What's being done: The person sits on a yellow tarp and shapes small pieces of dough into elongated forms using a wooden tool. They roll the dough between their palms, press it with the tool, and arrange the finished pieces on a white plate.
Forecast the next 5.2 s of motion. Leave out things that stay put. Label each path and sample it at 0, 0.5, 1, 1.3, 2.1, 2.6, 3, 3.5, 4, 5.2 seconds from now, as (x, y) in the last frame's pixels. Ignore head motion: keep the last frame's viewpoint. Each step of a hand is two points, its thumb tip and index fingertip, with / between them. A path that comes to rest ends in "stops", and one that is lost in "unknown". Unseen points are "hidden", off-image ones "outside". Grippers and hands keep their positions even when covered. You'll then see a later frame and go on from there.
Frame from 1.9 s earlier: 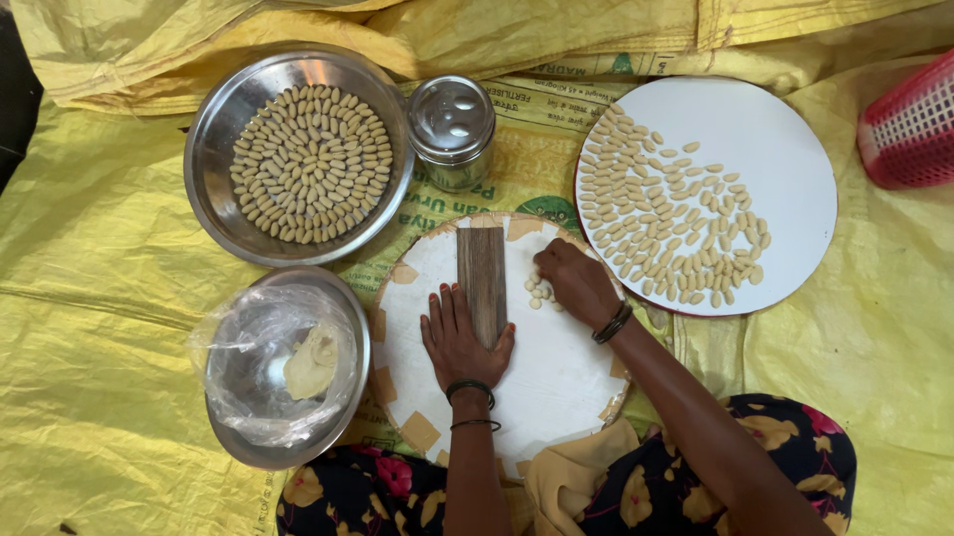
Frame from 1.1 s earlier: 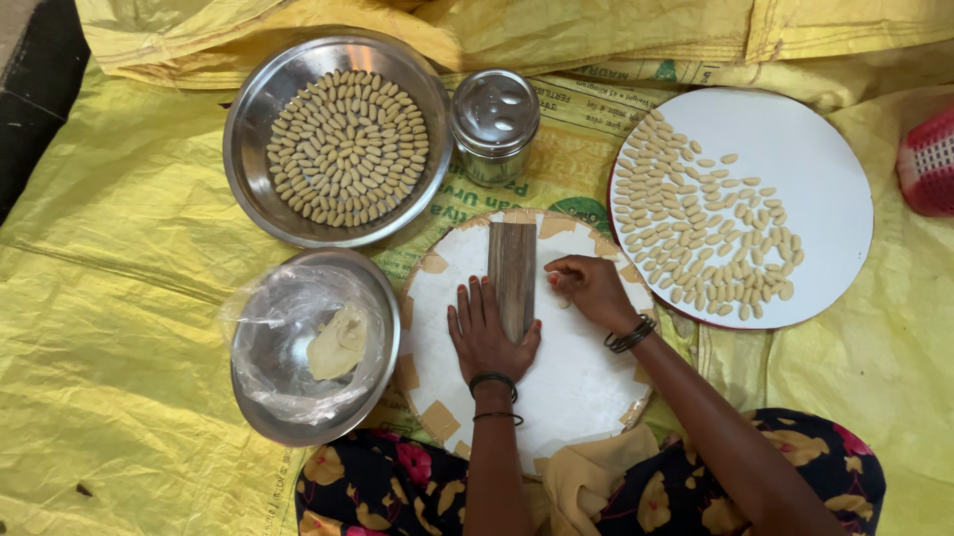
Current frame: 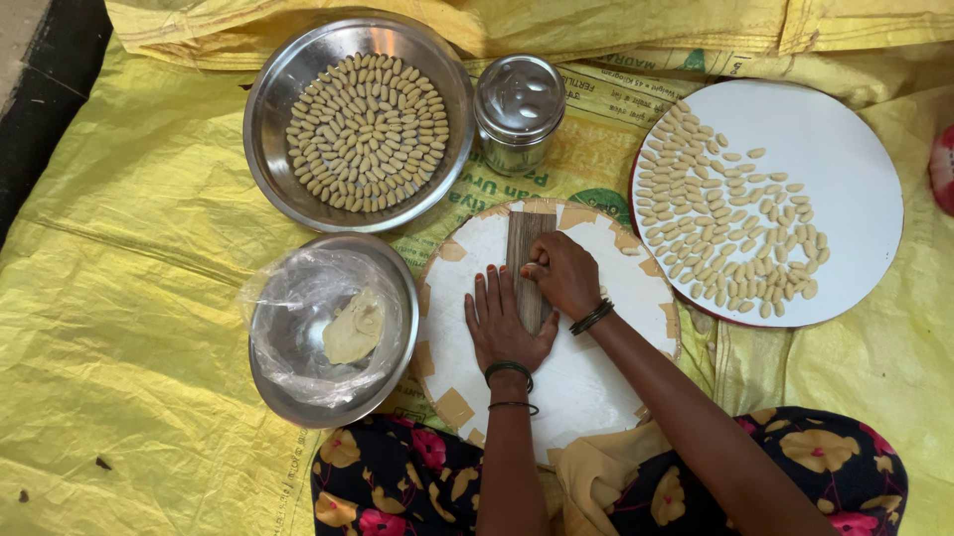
small dough piece: (526, 272) (528, 267) (529, 259) (530, 251) (529, 238) hidden hidden hidden (627, 251) (627, 251)
small dough piece: hidden hidden hidden hidden hidden hidden hidden (583, 268) (528, 271) (523, 272)
right hand: (521, 271)/(537, 261) (520, 262)/(540, 254) (522, 253)/(544, 246) (524, 246)/(547, 240) (534, 237)/(532, 230) (589, 235)/(589, 227) (605, 249)/(599, 241) (585, 270)/(586, 267) (526, 268)/(528, 261) (517, 267)/(532, 254)

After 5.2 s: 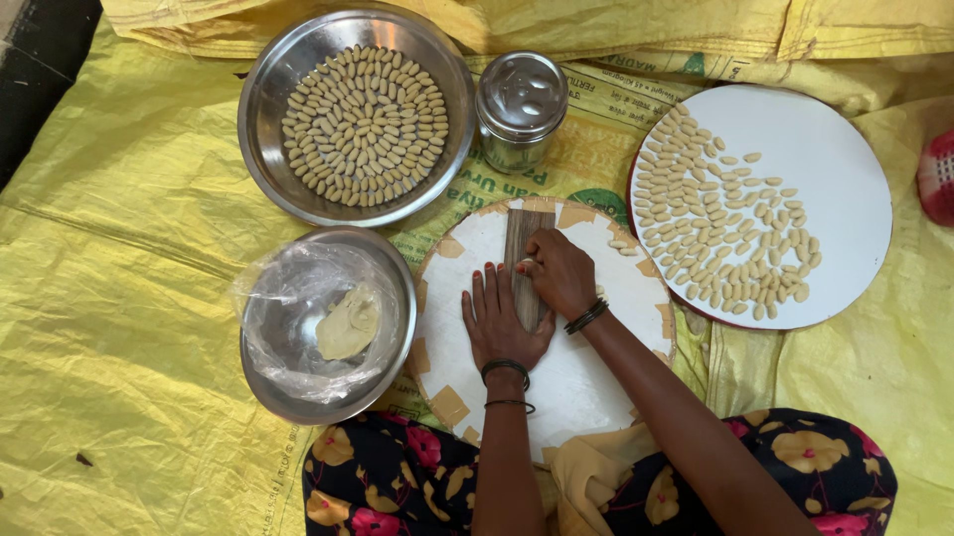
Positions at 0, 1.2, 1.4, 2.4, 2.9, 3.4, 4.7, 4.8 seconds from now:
small dough piece: (523, 270) (529, 251) (531, 247) (546, 236) (574, 239) (603, 241) stops
small dough piece: hidden hidden hidden hidden (576, 276) (565, 276) (523, 268) (523, 267)
right hand: (518, 264)/(533, 252) (522, 241)/(542, 238) (523, 237)/(544, 232) (554, 239)/(549, 232) (589, 262)/(590, 259) (566, 280)/(568, 272) (518, 265)/(538, 261) (518, 262)/(539, 259)

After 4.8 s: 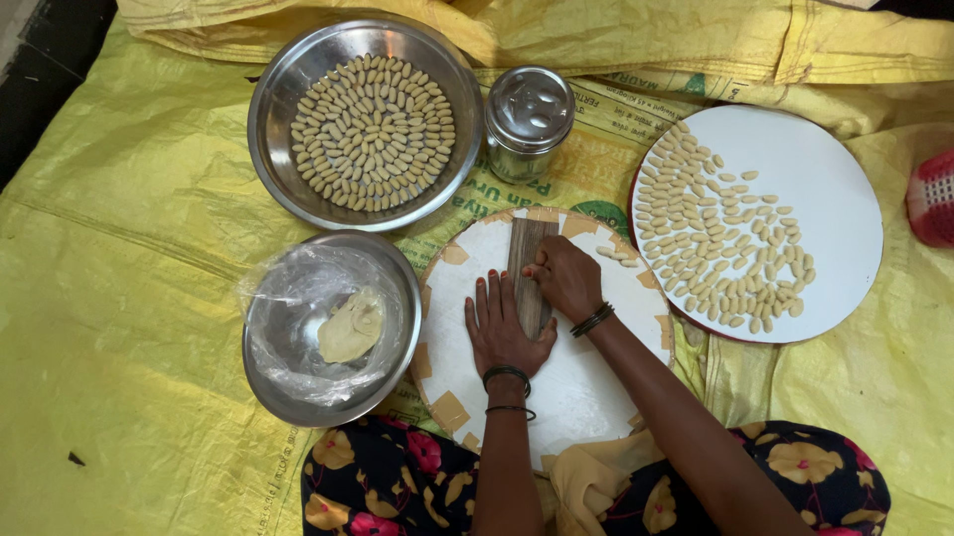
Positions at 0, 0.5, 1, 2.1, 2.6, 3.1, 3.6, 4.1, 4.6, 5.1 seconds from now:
small dough piece: (529, 274) (531, 266) (535, 257) (588, 236) (590, 244) stops
small dough piece: hidden hidden hidden hidden (591, 290) (576, 270) (533, 277) (530, 276) (532, 268) (536, 261)
right hand: (524, 269)/(545, 266) (525, 258)/(550, 253) (527, 248)/(551, 246) (593, 239)/(588, 231) (592, 296)/(595, 292) (576, 273)/(573, 262) (531, 275)/(533, 268) (527, 272)/(534, 271) (526, 262)/(545, 259) (529, 253)/(551, 251)

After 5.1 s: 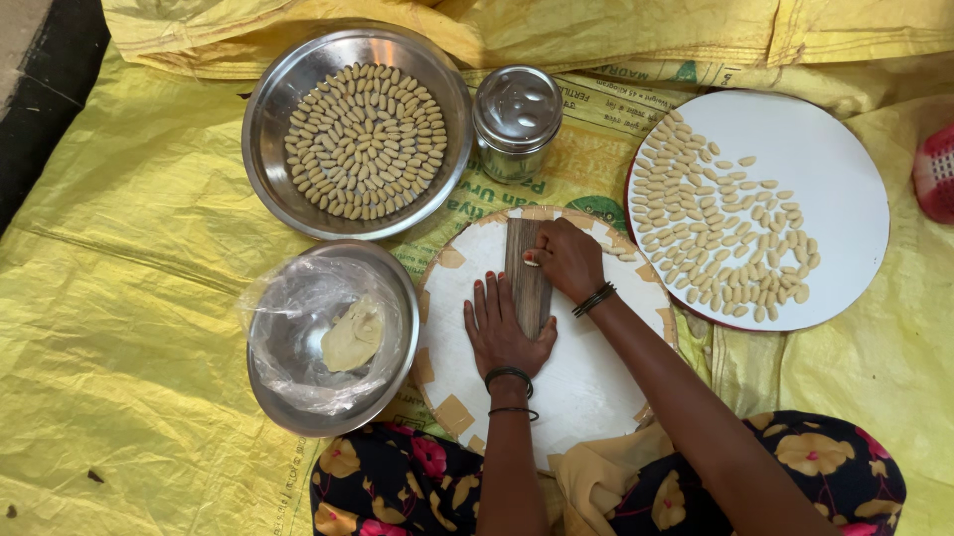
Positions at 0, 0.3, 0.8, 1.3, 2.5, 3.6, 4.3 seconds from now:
small dough piece: (531, 262) (532, 254) (534, 244) (586, 259) hidden (608, 272) (608, 272)
small dough piece: hidden hidden hidden hidden (563, 274) (521, 280) (523, 269)
right hand: (524, 254)/(545, 251) (524, 246)/(547, 242) (537, 228)/(541, 229) (589, 268)/(586, 259) (564, 277)/(565, 268) (514, 277)/(532, 271) (518, 261)/(536, 259)

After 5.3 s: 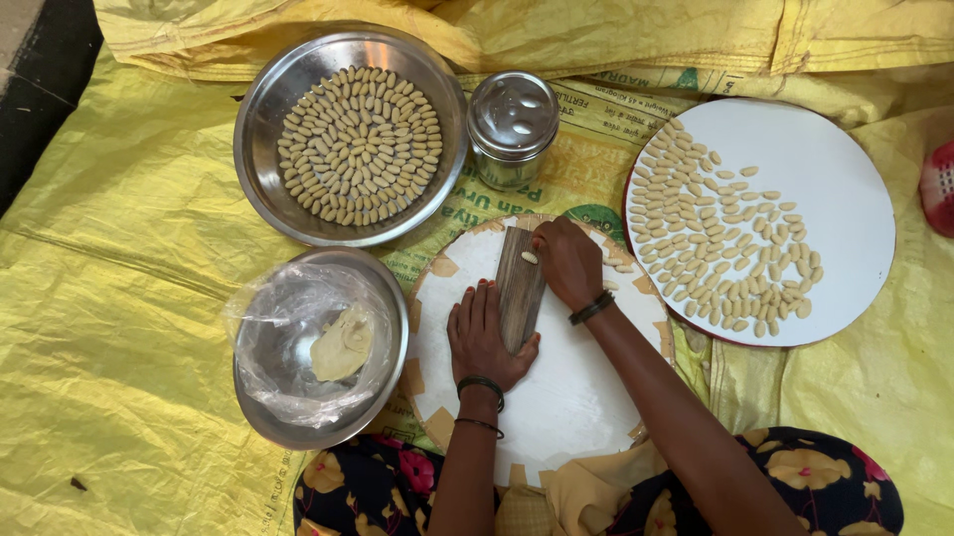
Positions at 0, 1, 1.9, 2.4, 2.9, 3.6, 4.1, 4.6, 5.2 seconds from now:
small dough piece: (529, 256) (577, 270) stops
small dough piece: hidden (590, 307) (515, 285) (511, 286) (513, 277) (517, 265) (522, 255) (517, 251) (578, 298)
right hand: (535, 240)/(537, 241) (593, 316)/(594, 306) (516, 282)/(517, 273) (509, 282)/(518, 280) (509, 270)/(527, 267) (512, 255)/(531, 254) (517, 242)/(534, 243) (518, 257)/(521, 244) (612, 293)/(609, 286)

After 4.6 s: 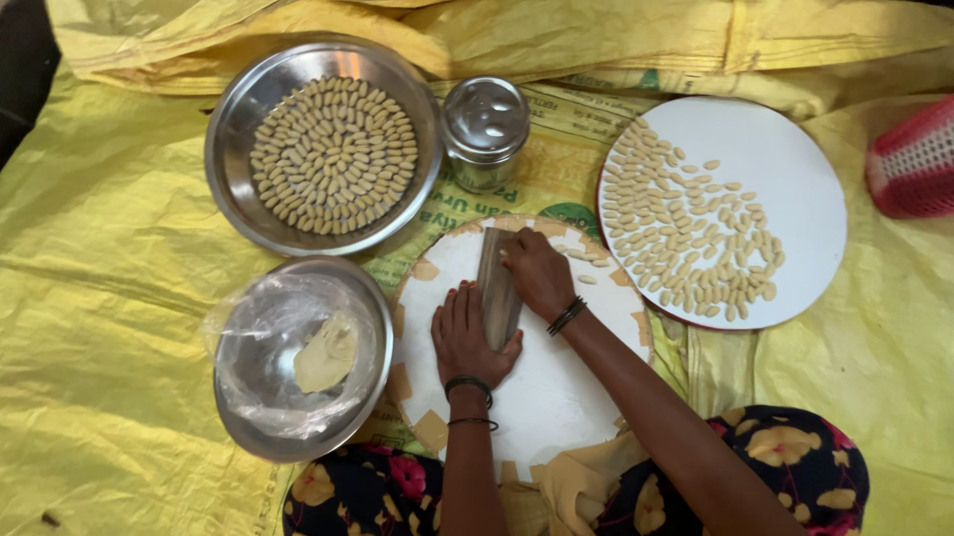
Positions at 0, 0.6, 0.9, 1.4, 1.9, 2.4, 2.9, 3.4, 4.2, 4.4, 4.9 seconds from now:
small dough piece: (504, 255) (565, 298) stops
small dough piece: (578, 309) (578, 309) (568, 313) (527, 290) (496, 291) (497, 286) (498, 276) (498, 264) (501, 255) (556, 266) (589, 317)
right hand: (505, 260)/(508, 247) (599, 291)/(596, 284) (560, 315)/(557, 306) (523, 290)/(524, 279) (497, 284)/(502, 280) (495, 277)/(511, 270) (496, 264)/(513, 262) (500, 252)/(516, 250) (511, 256)/(509, 251) (559, 267)/(560, 258) (584, 307)/(584, 301)

